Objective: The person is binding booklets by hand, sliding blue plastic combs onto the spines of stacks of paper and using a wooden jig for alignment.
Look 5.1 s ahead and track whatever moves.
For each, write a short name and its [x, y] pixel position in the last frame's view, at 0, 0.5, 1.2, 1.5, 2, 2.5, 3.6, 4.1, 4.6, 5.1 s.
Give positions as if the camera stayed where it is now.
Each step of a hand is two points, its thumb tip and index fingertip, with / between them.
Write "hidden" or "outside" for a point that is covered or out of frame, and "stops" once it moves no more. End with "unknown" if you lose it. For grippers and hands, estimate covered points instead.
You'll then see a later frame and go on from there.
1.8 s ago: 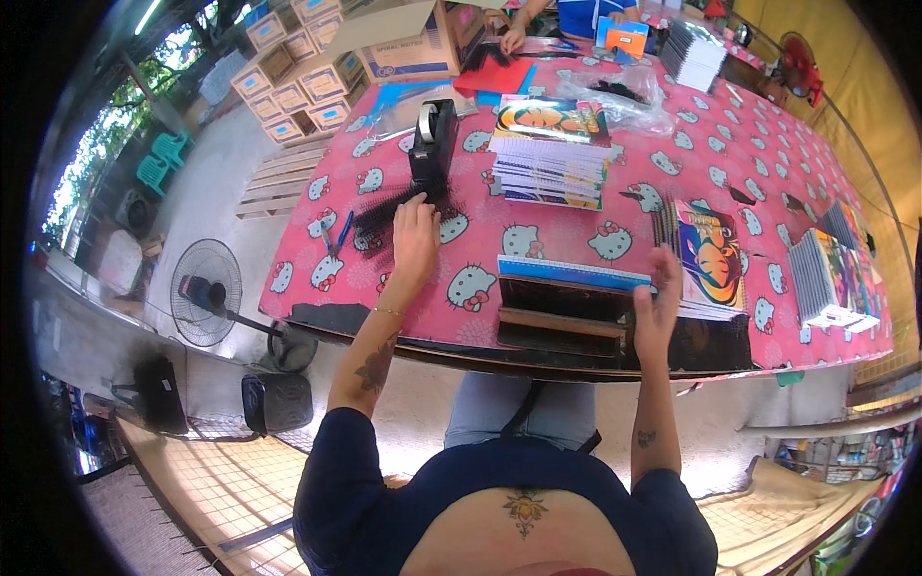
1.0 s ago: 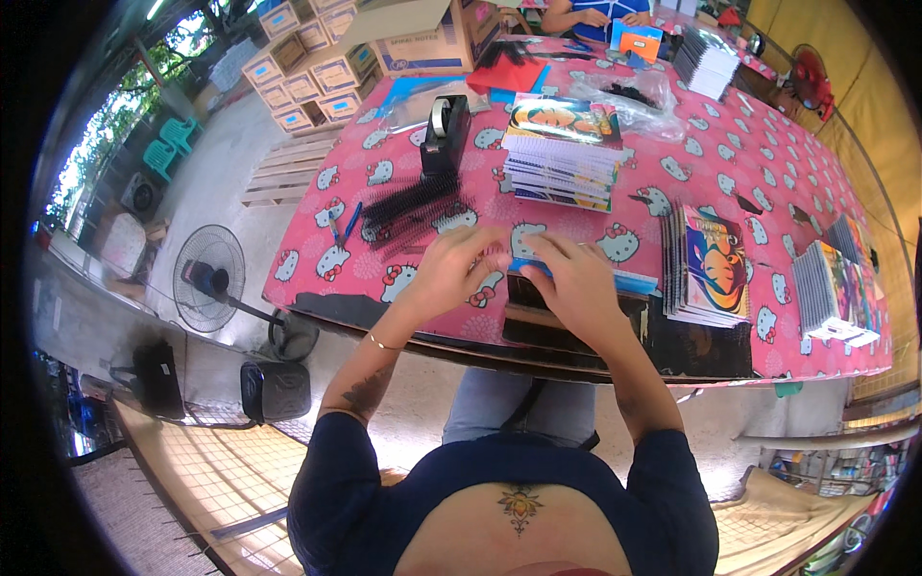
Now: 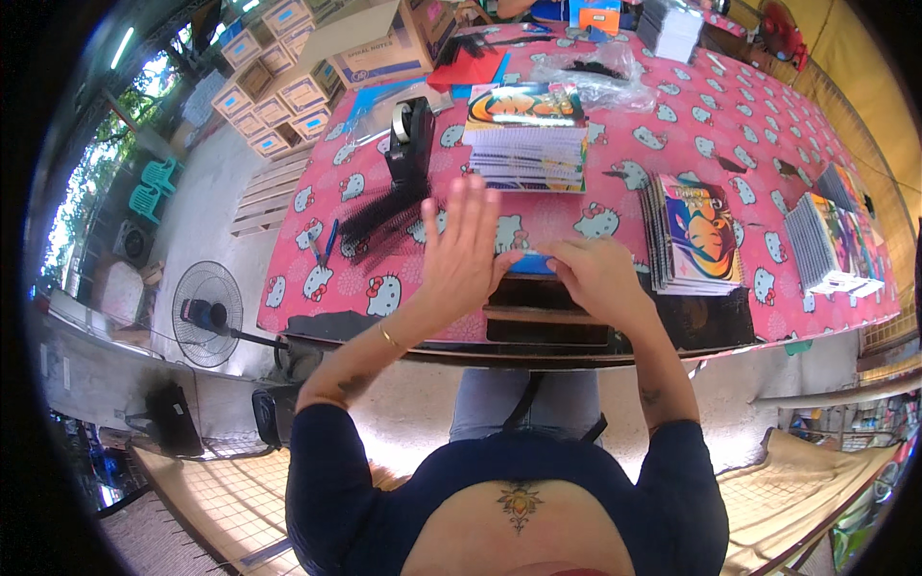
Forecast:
spiral notebook with illustrated front and blue back: [555, 265] [550, 266] [543, 267] [535, 263] [524, 264] [522, 267] [706, 198] [696, 224] stops
spiral notebook with illustrated front and blue back: [526, 105] [526, 105] [526, 105] [526, 105] [526, 105] [526, 105] [533, 103] [520, 100] [602, 250] [594, 258]
black spiral binding coil: [461, 251] [473, 252] [487, 254] [498, 251] [517, 252] [522, 253] [700, 182] [660, 223] stops
left hand: [522, 293]/[512, 232] [534, 284]/[526, 221] [546, 308]/[555, 246] [556, 312]/[568, 246] [578, 298]/[575, 232] [585, 311]/[586, 249] [519, 119]/[525, 101] [481, 109]/[490, 94] [569, 222]/[587, 206] [560, 245]/[583, 222]
right hand: [556, 266]/[544, 250] [564, 271]/[560, 236] [573, 280]/[583, 263] [581, 277]/[581, 266] [583, 279]/[579, 271] [583, 280]/[581, 269] [734, 256]/[741, 231] [684, 276]/[704, 238] [613, 284]/[621, 262] [598, 286]/[601, 272]

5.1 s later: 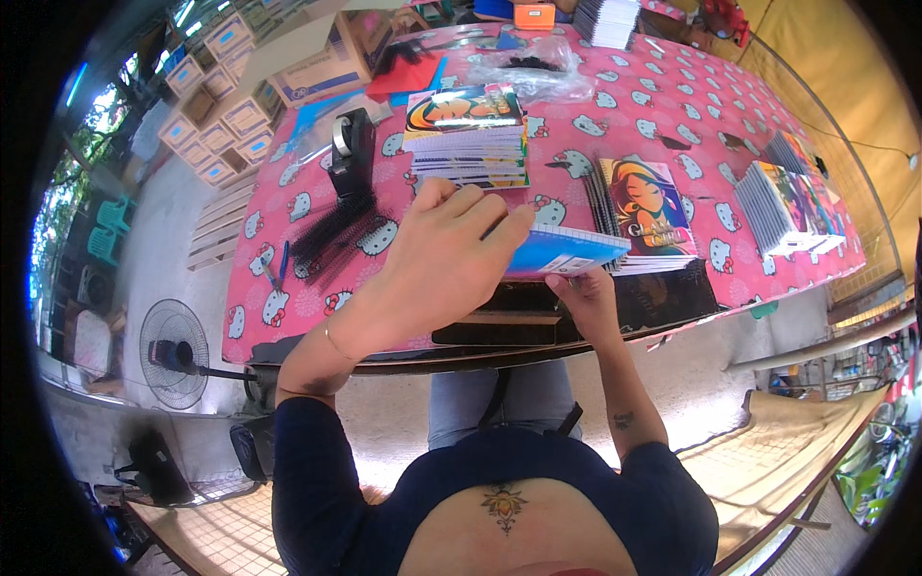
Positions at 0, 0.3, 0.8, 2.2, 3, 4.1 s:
spiral notebook with illustrated front and blue back: [545, 249] [489, 268] [512, 257] [509, 257] [506, 264] [498, 269]
black spiral binding coil: hidden hidden hidden [401, 254] [419, 266] [450, 262]
left hand: [506, 239]/[527, 213] [466, 276]/[464, 242] [364, 233]/[357, 218] [483, 299]/[448, 252] [498, 354]/[497, 304] [507, 263]/[488, 202]
right hand: [551, 276]/[553, 262] [536, 287]/[550, 242] [548, 266]/[562, 232] [481, 256]/[478, 247] [511, 266]/[503, 252] [534, 278]/[544, 252]

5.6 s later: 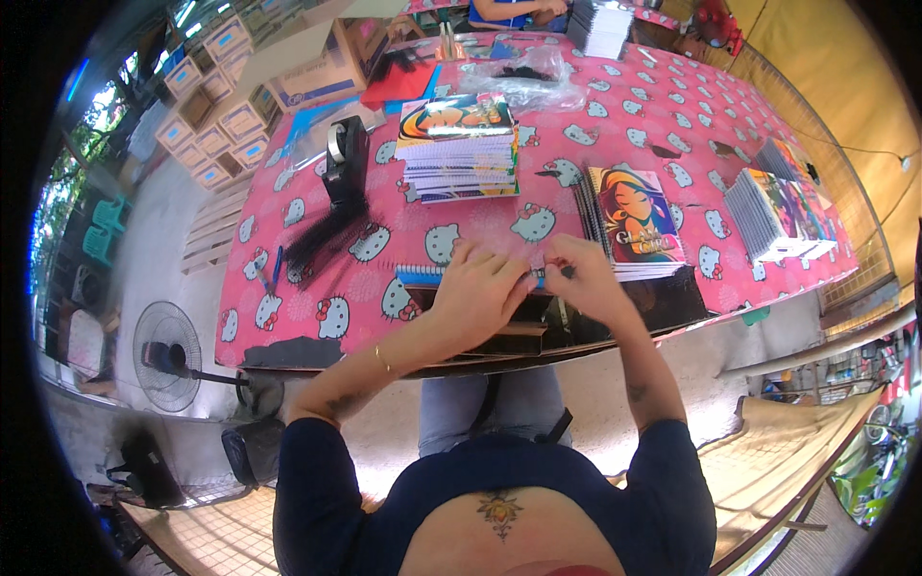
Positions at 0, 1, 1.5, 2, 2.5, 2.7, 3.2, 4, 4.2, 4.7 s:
spiral notebook with illustrated front and blue back: [473, 278] [634, 215] [624, 217] [624, 217] [636, 222] [632, 222] [649, 223] [633, 211] stops
spiral notebook with illustrated front and blue back: [455, 118] [455, 118] [455, 118] [455, 118] [455, 118] [455, 118] [455, 118] [455, 118] [455, 118] [496, 150]
black spiral binding coil: [473, 271] [595, 220] [588, 220] [588, 220] [594, 231] [590, 230] [592, 222] [596, 211] stops
left hand: [523, 285]/[522, 271] [457, 219]/[458, 194] [170, 453]/[97, 398] [297, 357]/[246, 262] [640, 168]/[607, 167] [632, 161]/[599, 175] [647, 185]/[611, 180] [619, 219]/[578, 222] [582, 199]/[575, 172] [462, 140]/[469, 123]
right hand: [545, 269]/[542, 259] [663, 222]/[674, 212] unknown

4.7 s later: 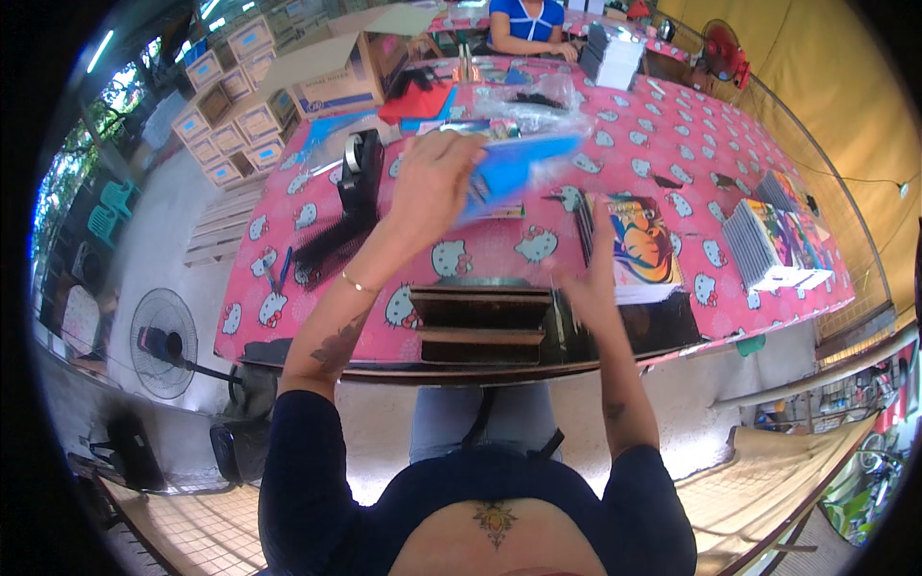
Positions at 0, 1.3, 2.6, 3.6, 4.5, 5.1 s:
spiral notebook with illustrated front and blue back: [504, 170] [502, 276] [498, 276] [502, 285] [491, 288] [476, 285]
black spiral binding coil: hidden [387, 239] [388, 276] [416, 272] [433, 279] [457, 274]
left hand: [474, 158]/[481, 143] [392, 241]/[390, 226] [434, 282]/[433, 260] [479, 309]/[467, 254] [497, 298]/[490, 233] [509, 323]/[498, 262]
right hand: [554, 246]/[595, 203] [489, 294]/[492, 255] [456, 275]/[455, 261] [500, 287]/[494, 272] [515, 296]/[530, 262] [517, 297]/[524, 271]

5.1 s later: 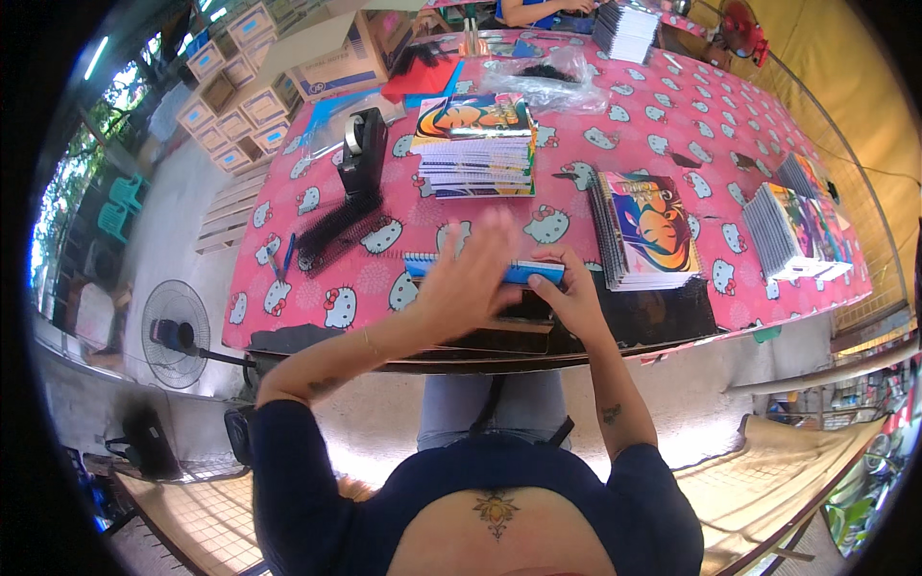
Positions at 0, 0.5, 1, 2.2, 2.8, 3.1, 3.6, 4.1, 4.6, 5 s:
spiral notebook with illustrated front and blue back: [484, 271] [480, 270] [479, 269] [656, 206] [651, 222] stops
spiral notebook with illustrated front and blue back: [473, 117] [473, 117] [473, 117] [480, 115] [516, 173] [540, 260] [549, 264] [525, 264] [515, 260] [512, 260]
black spiral binding coil: [464, 259] [476, 260] [479, 259] [616, 209] [612, 224] stops
black spiral binding coil: hidden hidden hidden hidden hidden hidden hidden hidden [389, 230] [382, 272]
left hand: [519, 311]/[508, 247] [530, 314]/[523, 252] [543, 322]/[539, 264] [464, 145]/[469, 124] [457, 155]/[477, 135] [482, 228]/[505, 213] [489, 247]/[517, 225] [408, 263]/[400, 243] [395, 236]/[395, 218] [417, 269]/[415, 259]
right hand: [528, 285]/[535, 257] [530, 286]/[521, 271] [534, 288]/[532, 272] [660, 271]/[658, 238] [609, 276]/[637, 226] [554, 296]/[559, 280] [547, 300]/[556, 271] [541, 285]/[567, 243] [452, 266]/[450, 249] [445, 262]/[446, 252]

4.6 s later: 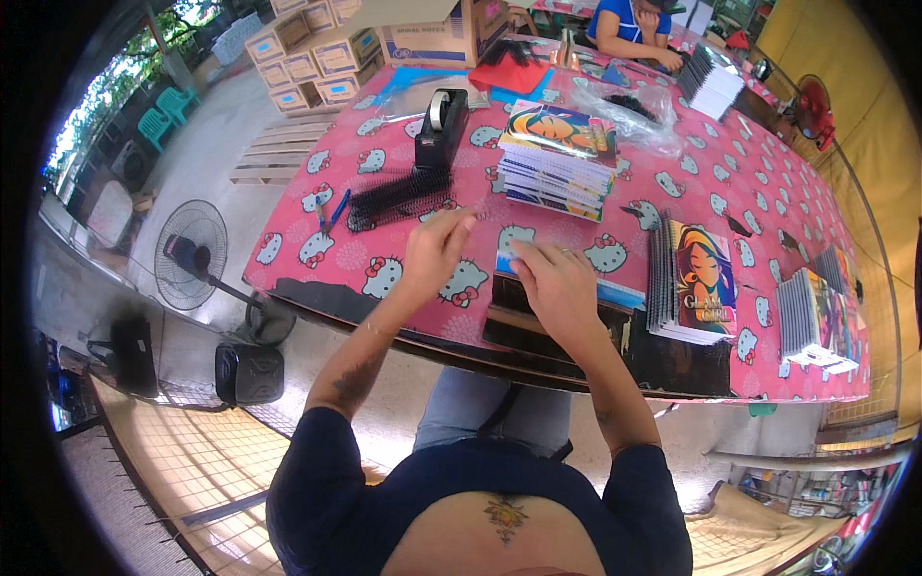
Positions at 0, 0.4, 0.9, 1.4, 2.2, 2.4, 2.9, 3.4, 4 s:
spiral notebook with illustrated front and blue back: [571, 279] [567, 279] [566, 282] [561, 284] [560, 288] [561, 287] [540, 281] [529, 273] [535, 270]
black spiral binding coil: [458, 216] [443, 257] [449, 248] [464, 256] [496, 263] [511, 267] [516, 264] [528, 262] [538, 263]
left hand: [463, 224]/[467, 206] [481, 263]/[480, 253] [514, 272]/[507, 229] [525, 329]/[513, 269] [541, 323]/[550, 267] [545, 347]/[562, 295] [547, 341]/[561, 289] [561, 325]/[578, 266] [578, 297]/[585, 274]
right hand: [518, 270]/[520, 253] [512, 264]/[515, 254] [532, 270]/[529, 258] [554, 278]/[550, 264] [598, 302]/[613, 262] [592, 304]/[612, 275] [575, 300]/[593, 276] [575, 298]/[572, 289] [591, 296]/[587, 279]

